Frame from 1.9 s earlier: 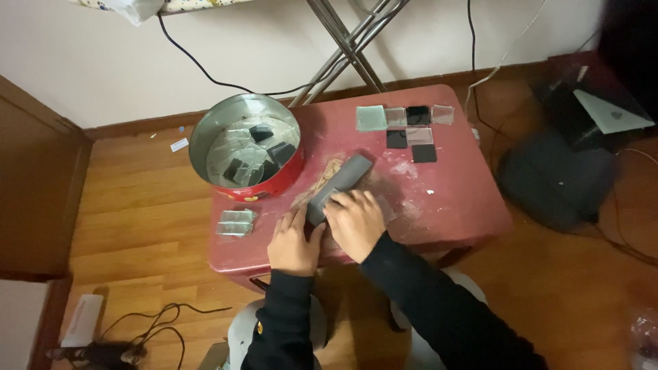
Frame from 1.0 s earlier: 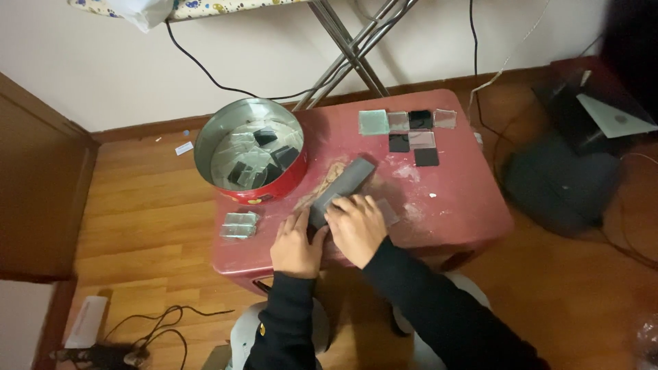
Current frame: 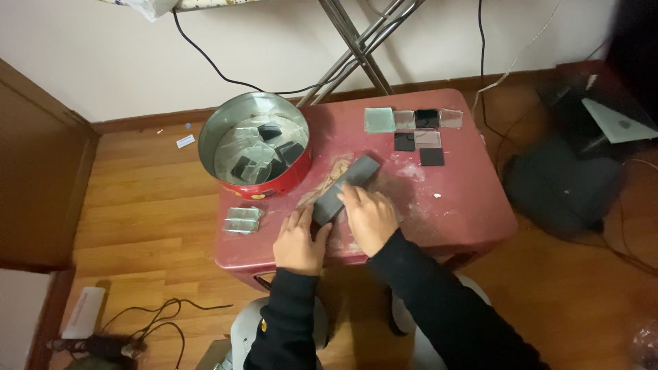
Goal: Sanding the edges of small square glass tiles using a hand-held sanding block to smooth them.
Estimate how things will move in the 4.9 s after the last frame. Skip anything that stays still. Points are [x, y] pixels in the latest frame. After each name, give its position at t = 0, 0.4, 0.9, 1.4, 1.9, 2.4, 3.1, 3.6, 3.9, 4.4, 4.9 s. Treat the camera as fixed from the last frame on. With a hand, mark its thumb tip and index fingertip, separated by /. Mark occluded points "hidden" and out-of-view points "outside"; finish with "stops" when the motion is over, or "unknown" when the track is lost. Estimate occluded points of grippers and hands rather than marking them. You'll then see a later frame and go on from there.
small clear square glass tile: [344, 191] [347, 188] [337, 196] [326, 206] [330, 200] [334, 195] [331, 196] [324, 202] [338, 186] stops
left hand: [331, 228]/[311, 207] [331, 227]/[312, 207] [331, 227]/[312, 204] [331, 229]/[308, 203] [330, 228]/[308, 204] [331, 228]/[308, 204] [330, 228]/[307, 204] [331, 228]/[307, 202] [331, 226]/[307, 202] [333, 227]/[303, 199] [331, 227]/[300, 195]
right hand: [338, 197]/[344, 186] [351, 190]/[346, 185] [341, 200]/[335, 194] [332, 207]/[323, 205] [336, 202]/[328, 200] [338, 198]/[332, 196] [336, 200]/[330, 196] [329, 204]/[324, 203] [345, 188]/[334, 181] stops

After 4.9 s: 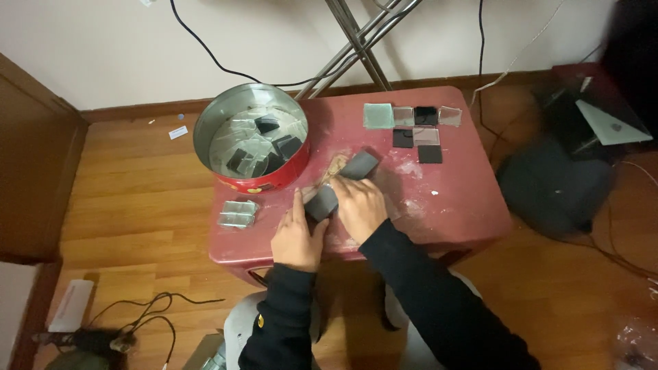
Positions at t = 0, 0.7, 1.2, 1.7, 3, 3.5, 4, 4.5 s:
small clear square glass tile: [331, 183] [326, 186] [331, 182] [317, 196] [323, 192] stops
right hand: [339, 186]/[328, 178] [331, 191]/[321, 180] [339, 184]/[328, 173] [321, 205]/[309, 190] [330, 203]/[317, 187] [317, 205]/[313, 190] stops

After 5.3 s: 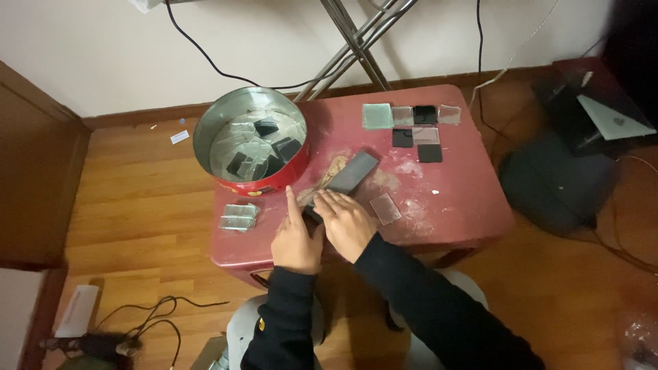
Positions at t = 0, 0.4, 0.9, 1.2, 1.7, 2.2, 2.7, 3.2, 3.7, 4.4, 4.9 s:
right hand: [314, 208]/[315, 196] [318, 200]/[318, 189] [315, 209]/[315, 196] [316, 210]/[315, 197] [318, 202]/[321, 189] [319, 204]/[321, 192] [319, 207]/[321, 194] [323, 200]/[326, 188] [323, 204]/[324, 193] stops

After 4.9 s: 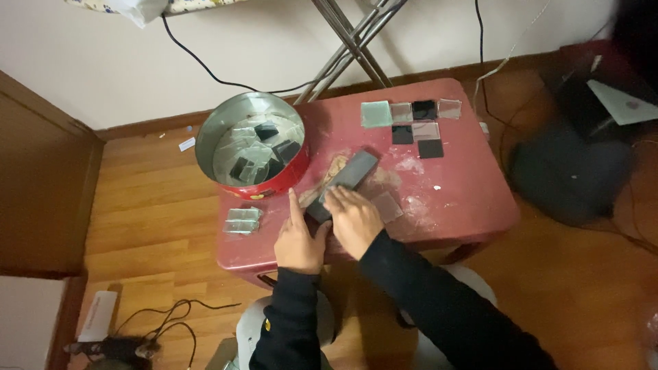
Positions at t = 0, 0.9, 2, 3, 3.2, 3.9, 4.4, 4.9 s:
small clear square glass tile: [329, 196] [328, 199] [332, 197] [331, 198] [337, 192] [361, 168] [357, 174] [345, 187]
left hand: [329, 225]/[289, 192] [331, 224]/[289, 191] [330, 224]/[290, 190] [331, 224]/[291, 190] [331, 225]/[292, 191] [330, 229]/[292, 196] [335, 222]/[299, 199] [348, 200]/[331, 181]
right hand: [325, 203]/[327, 192] [323, 206]/[325, 195] [329, 203]/[329, 193] [328, 204]/[328, 194] [335, 199]/[334, 190] [373, 161]/[367, 160] [368, 167]/[362, 164] [353, 182]/[348, 177]

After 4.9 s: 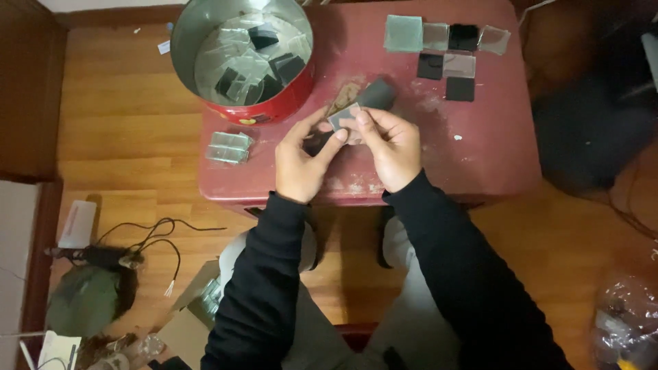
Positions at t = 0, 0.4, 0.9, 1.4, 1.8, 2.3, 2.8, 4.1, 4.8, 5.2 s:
small clear square glass tile: [345, 120] [349, 120] [375, 102] [357, 114] [352, 118] [340, 119] [342, 119] [339, 120] [341, 131] [334, 126]
left hand: [348, 138]/[328, 111] [329, 109]/[318, 96] [316, 97]/[325, 95] [350, 119]/[344, 107] [340, 120]/[332, 104] [321, 117]/[314, 101] [318, 112]/[315, 103] [335, 126]/[325, 102] [353, 144]/[329, 90] [353, 141]/[325, 87]
right hand: [357, 116]/[351, 108] [361, 113]/[354, 105] [390, 96]/[386, 87] [367, 104]/[364, 97] [356, 109]/[351, 106] [340, 119]/[345, 105] [346, 119]/[350, 107] [347, 118]/[342, 113] [347, 124]/[340, 117] [347, 121]/[335, 115]

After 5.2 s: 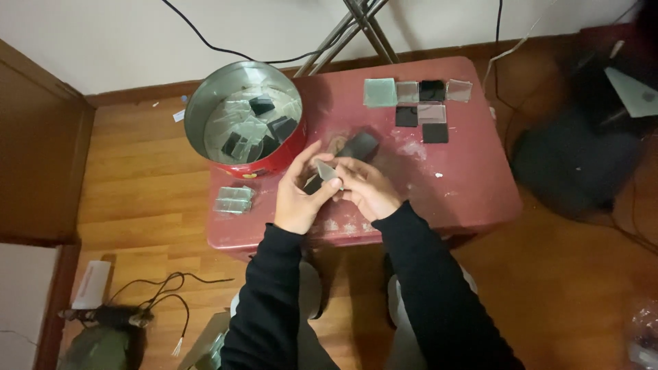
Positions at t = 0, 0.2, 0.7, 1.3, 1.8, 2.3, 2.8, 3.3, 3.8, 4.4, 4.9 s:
left hand: [344, 184]/[319, 142] [342, 182]/[322, 142] [339, 182]/[318, 142] [344, 184]/[325, 141] [340, 186]/[331, 160] [329, 174]/[320, 153] [328, 173]/[318, 152] [326, 173]/[317, 153] [327, 174]/[317, 153] [325, 173]/[317, 152] [318, 167]/[319, 157]
right hand: [339, 168]/[330, 163] [340, 179]/[330, 159] [344, 177]/[335, 155] [347, 171]/[343, 159] [346, 162]/[349, 154] [336, 172]/[341, 157] [333, 176]/[341, 156] [330, 180]/[337, 161] [336, 175]/[339, 163] [343, 169]/[342, 170] [319, 189]/[331, 149]

